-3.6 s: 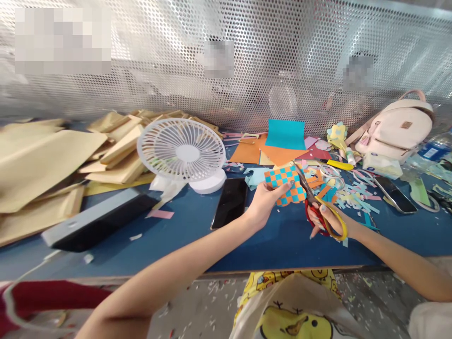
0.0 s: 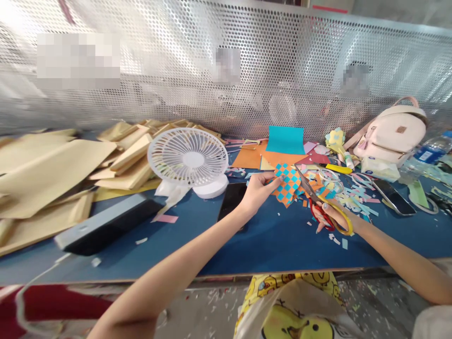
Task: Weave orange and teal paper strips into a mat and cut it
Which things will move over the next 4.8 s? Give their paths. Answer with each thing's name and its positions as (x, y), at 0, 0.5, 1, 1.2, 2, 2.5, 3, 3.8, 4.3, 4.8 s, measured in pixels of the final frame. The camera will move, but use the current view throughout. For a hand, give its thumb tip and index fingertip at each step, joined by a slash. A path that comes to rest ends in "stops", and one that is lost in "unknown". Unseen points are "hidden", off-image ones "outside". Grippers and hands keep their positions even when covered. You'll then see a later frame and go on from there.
orange and teal woven paper mat: (287, 184) (287, 184) (286, 185) (284, 186) (290, 171) (288, 172) (287, 172) (284, 172) (288, 178) (288, 177)
right hand: (321, 205)/(320, 215) (319, 206)/(322, 216) (316, 206)/(324, 218) (316, 208)/(326, 218) (318, 196)/(326, 212) (324, 204)/(319, 214) (318, 200)/(323, 214) (320, 211)/(320, 216) stops

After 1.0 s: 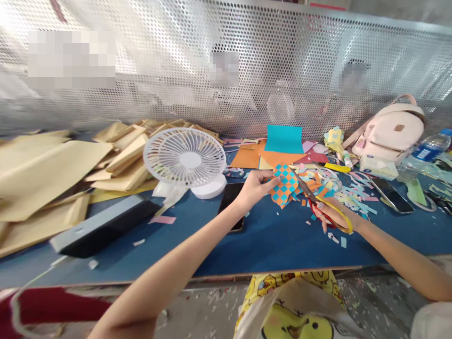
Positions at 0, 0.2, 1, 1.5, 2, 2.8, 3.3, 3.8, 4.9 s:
orange and teal woven paper mat: (284, 185) (282, 185) (289, 171) (286, 171) (285, 171) (282, 172) (286, 177) (286, 177) (291, 178)
right hand: (314, 205)/(323, 217) (314, 207)/(324, 217) (317, 195)/(325, 211) (322, 203)/(318, 213) (316, 199)/(322, 213) (318, 210)/(319, 215) (317, 209)/(320, 215) (315, 208)/(320, 215) (324, 204)/(314, 212)

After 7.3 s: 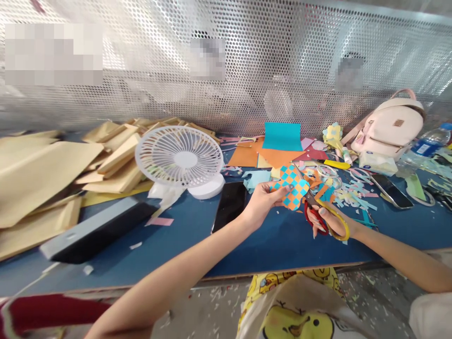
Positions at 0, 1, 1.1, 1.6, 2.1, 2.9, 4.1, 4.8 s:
left hand: (295, 187)/(293, 191) (296, 187)/(291, 192) (294, 186)/(291, 190) (294, 184)/(288, 190) (295, 187)/(291, 191) (297, 187)/(293, 191) (291, 181)/(285, 191) (284, 174)/(283, 181)
right hand: (318, 209)/(315, 223) (311, 208)/(315, 221) (311, 207)/(315, 221) (318, 209)/(316, 220) (318, 206)/(315, 220) (315, 203)/(317, 217) (315, 198)/(318, 213) (316, 201)/(319, 212)

